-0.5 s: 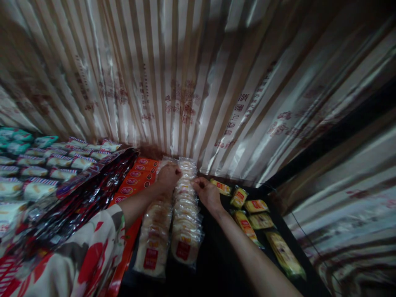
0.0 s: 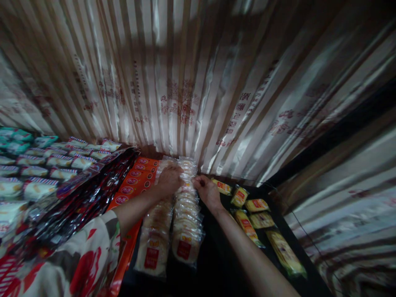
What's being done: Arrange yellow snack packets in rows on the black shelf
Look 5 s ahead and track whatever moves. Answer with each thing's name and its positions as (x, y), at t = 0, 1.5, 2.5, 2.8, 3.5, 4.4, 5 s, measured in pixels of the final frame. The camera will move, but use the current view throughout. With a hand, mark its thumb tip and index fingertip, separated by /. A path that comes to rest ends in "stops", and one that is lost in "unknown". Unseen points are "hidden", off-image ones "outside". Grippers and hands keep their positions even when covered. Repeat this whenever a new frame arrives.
left hand: (180, 181)/(182, 173) (184, 189)/(185, 179) (182, 181)/(183, 181) (183, 192)/(182, 185) (183, 192)/(181, 187) (182, 191)/(180, 191) (181, 190)/(179, 193)
right hand: (194, 180)/(194, 183) (194, 184)/(195, 188) (196, 190)/(195, 193) (196, 189)/(195, 192) (198, 203)/(199, 207) (194, 203)/(194, 202) (195, 201)/(191, 202)

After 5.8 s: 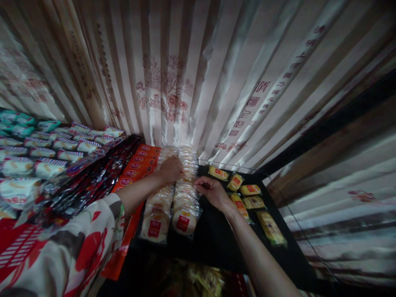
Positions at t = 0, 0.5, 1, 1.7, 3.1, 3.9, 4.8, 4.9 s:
left hand: (183, 174)/(180, 176) (184, 171)/(180, 176) (186, 181)/(181, 177) (185, 179)/(180, 179) (189, 186)/(180, 179) (191, 195)/(180, 178) (189, 193)/(184, 179) (191, 196)/(188, 182)
right hand: (194, 185)/(196, 187) (197, 181)/(196, 184) (196, 180)/(196, 182) (198, 189)/(198, 193) (199, 199)/(198, 203) (202, 193)/(202, 197) (199, 206)/(200, 211) (200, 206)/(200, 212)

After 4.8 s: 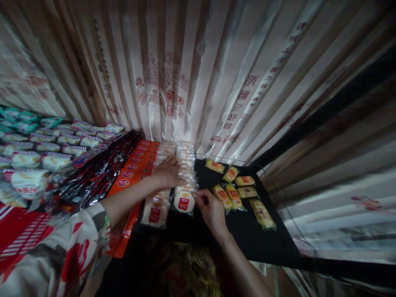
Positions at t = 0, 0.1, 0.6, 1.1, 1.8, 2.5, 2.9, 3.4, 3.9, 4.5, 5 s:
left hand: (186, 182)/(181, 171) (187, 184)/(184, 172) (193, 232)/(195, 213) (196, 220)/(193, 207) (199, 225)/(192, 208) (198, 225)/(191, 208) (195, 227)/(191, 206) (192, 228)/(190, 207) (190, 229)/(190, 207) (189, 227)/(188, 206) (194, 223)/(190, 206)
right hand: (195, 193)/(196, 199) (195, 194)/(196, 199) (200, 190)/(200, 190) (182, 145)/(182, 142) (178, 151)/(180, 146) (177, 151)/(180, 145) (176, 155)/(178, 147) (174, 154)/(177, 147) (194, 177)/(193, 166) (206, 161)/(195, 157) (195, 151)/(187, 149)

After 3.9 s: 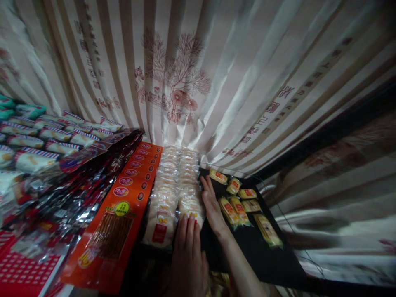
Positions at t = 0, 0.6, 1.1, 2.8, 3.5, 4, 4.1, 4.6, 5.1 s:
left hand: (199, 251)/(199, 225) (197, 248)/(197, 224) (204, 244)/(199, 223) (162, 139)/(169, 144) (163, 141)/(174, 150) (153, 150)/(162, 154) unknown
right hand: (205, 190)/(202, 178) (216, 173)/(203, 167) (203, 160)/(194, 157) (212, 163)/(200, 156) (209, 161)/(197, 155) (207, 170)/(202, 163) (215, 173)/(204, 164) (218, 176)/(204, 167) (225, 208)/(210, 193)

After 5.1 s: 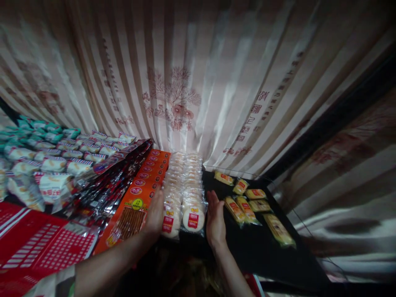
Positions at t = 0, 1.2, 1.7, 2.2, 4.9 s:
row of clear-wrapped rice cracker packets: (193, 194) (193, 194) (193, 193) (194, 195) (182, 181)
row of clear-wrapped rice cracker packets: (173, 194) (173, 194) (172, 193) (174, 196) (166, 185)
left hand: (159, 192)/(159, 186) (172, 238)/(177, 218) (175, 242)/(178, 222) (194, 292)/(204, 274) (188, 216)/(192, 206)
right hand: (223, 201)/(213, 191) (193, 218)/(205, 200) (193, 217)/(203, 201) (230, 228)/(227, 214) unknown

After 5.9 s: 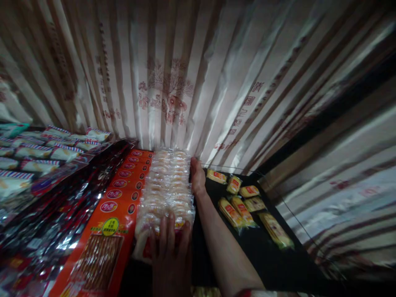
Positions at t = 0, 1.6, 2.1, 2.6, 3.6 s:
row of clear-wrapped rice cracker packets: (181, 194) (179, 186) stops
row of clear-wrapped rice cracker packets: (155, 198) (149, 192) stops
yellow snack packet with red label: (217, 176) (205, 193) (208, 174) (196, 165) (196, 167)
right hand: (198, 161)/(190, 157) (210, 190)/(207, 178) (209, 177)/(207, 172) (196, 166)/(196, 158) (215, 173)/(211, 170)

